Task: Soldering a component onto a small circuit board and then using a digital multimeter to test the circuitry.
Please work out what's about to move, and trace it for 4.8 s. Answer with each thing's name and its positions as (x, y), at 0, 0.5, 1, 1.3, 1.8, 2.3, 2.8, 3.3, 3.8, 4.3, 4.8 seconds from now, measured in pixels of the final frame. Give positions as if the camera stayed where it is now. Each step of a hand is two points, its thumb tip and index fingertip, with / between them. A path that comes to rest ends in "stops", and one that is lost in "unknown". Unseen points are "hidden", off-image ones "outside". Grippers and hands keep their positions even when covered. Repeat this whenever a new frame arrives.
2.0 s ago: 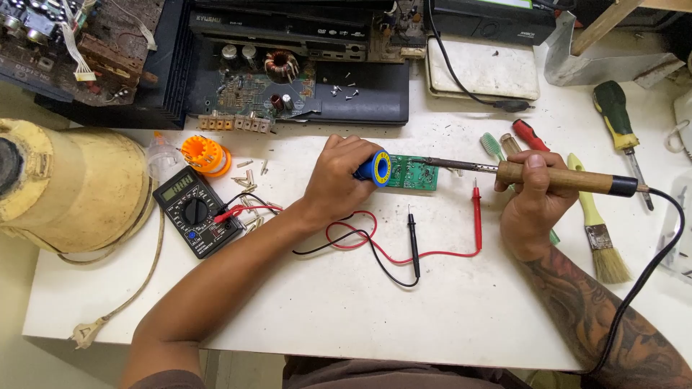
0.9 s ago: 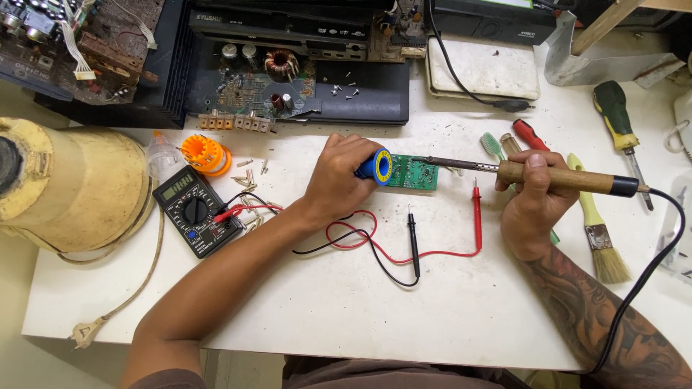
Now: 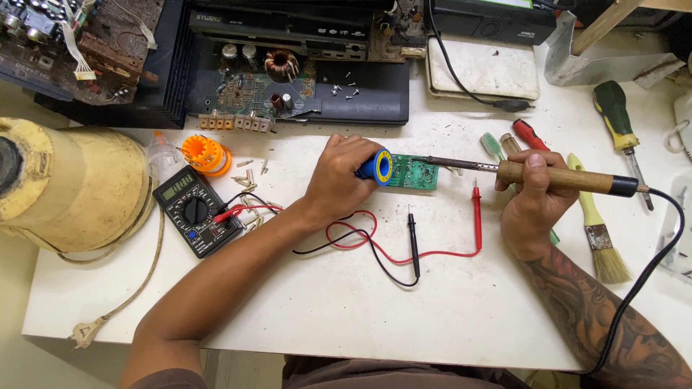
wooden-handled soldering iron: (530, 174) (530, 174) (540, 178) (531, 186) (583, 174) (640, 127) (613, 102) (609, 105) stops
blue solder wire spool: (377, 166) (378, 167) (372, 167) (357, 171) (313, 157) (315, 148) (334, 163) (323, 157) stops
black multimeter probe: (414, 243) (414, 243) (414, 243) (414, 243) (414, 243) (414, 243) (414, 243) (414, 243) (414, 243) (415, 242) (392, 202)
left hand: (373, 171)/(381, 161) (374, 171)/(381, 162) (379, 169)/(381, 157) (374, 167)/(370, 160) (343, 157)/(328, 156) (331, 159)/(327, 139) (332, 175)/(337, 146) (324, 179)/(322, 145) (356, 195)/(367, 179) (422, 248)/(422, 250) (398, 214)/(404, 195)
right hand: (534, 155)/(515, 162) (533, 154)/(515, 163) (549, 162)/(534, 166) (526, 215)/(536, 170) (587, 229)/(570, 161) (617, 158)/(611, 139) (592, 129)/(589, 113) (574, 145)/(586, 102) (537, 180)/(525, 162) (500, 234)/(472, 223) (475, 243)/(465, 230)

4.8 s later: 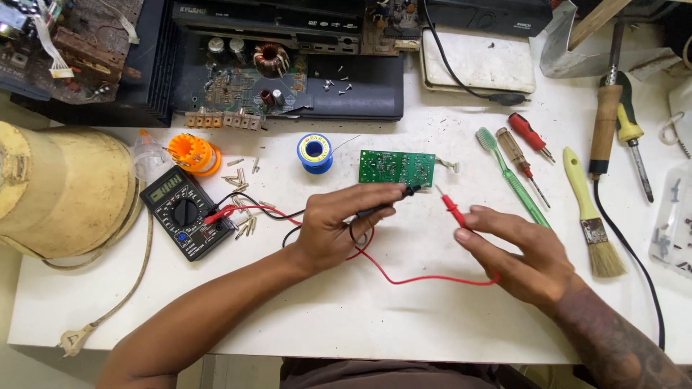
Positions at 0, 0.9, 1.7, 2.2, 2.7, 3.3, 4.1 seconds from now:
red multimeter probe: (463, 221) (444, 226) (466, 184) (474, 170) (468, 187) (456, 188) (453, 184)
black multimeter probe: (387, 201) (381, 199) (388, 193) (403, 187) (390, 180) (391, 194) (388, 198)
left hand: (393, 214)/(399, 195) (382, 207)/(389, 195) (380, 195)/(389, 186) (366, 263)/(411, 193) (377, 207)/(400, 187) (381, 210)/(400, 185) (375, 210)/(398, 192)
right hand: (472, 242)/(461, 230) (456, 241)/(438, 235) (454, 211)/(446, 195) (494, 192)/(472, 175) (479, 195)/(470, 178) (461, 201)/(454, 174) (459, 195)/(450, 169)

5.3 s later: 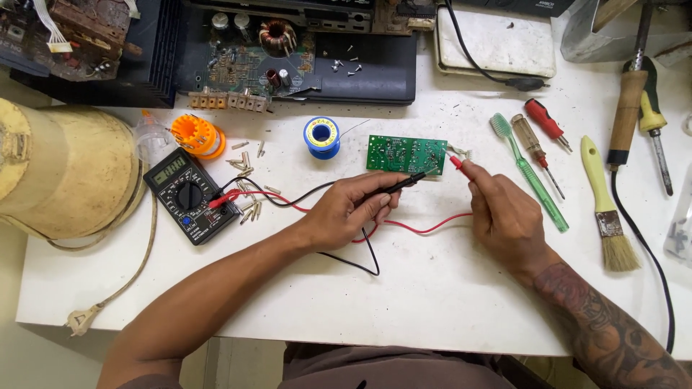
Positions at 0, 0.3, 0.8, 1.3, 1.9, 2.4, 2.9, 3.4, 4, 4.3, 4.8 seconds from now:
red multimeter probe: (464, 170) (458, 192) (477, 173) (462, 171) (432, 165) (425, 167) stops
black multimeter probe: (395, 187) (394, 184) (369, 182) (341, 152) (342, 153) (348, 156) stops
left hand: (384, 195)/(407, 179) (380, 194)/(404, 176) (353, 168)/(389, 152) (347, 155)/(351, 143) (352, 155)/(353, 143) (360, 161)/(362, 145) stops
right hand: (474, 186)/(462, 161) (471, 208)/(460, 184) (493, 207)/(470, 168) (457, 177)/(455, 160) (429, 173)/(427, 155) (424, 175)/(419, 159) (424, 171)/(419, 156) (421, 172)/(416, 158) stops

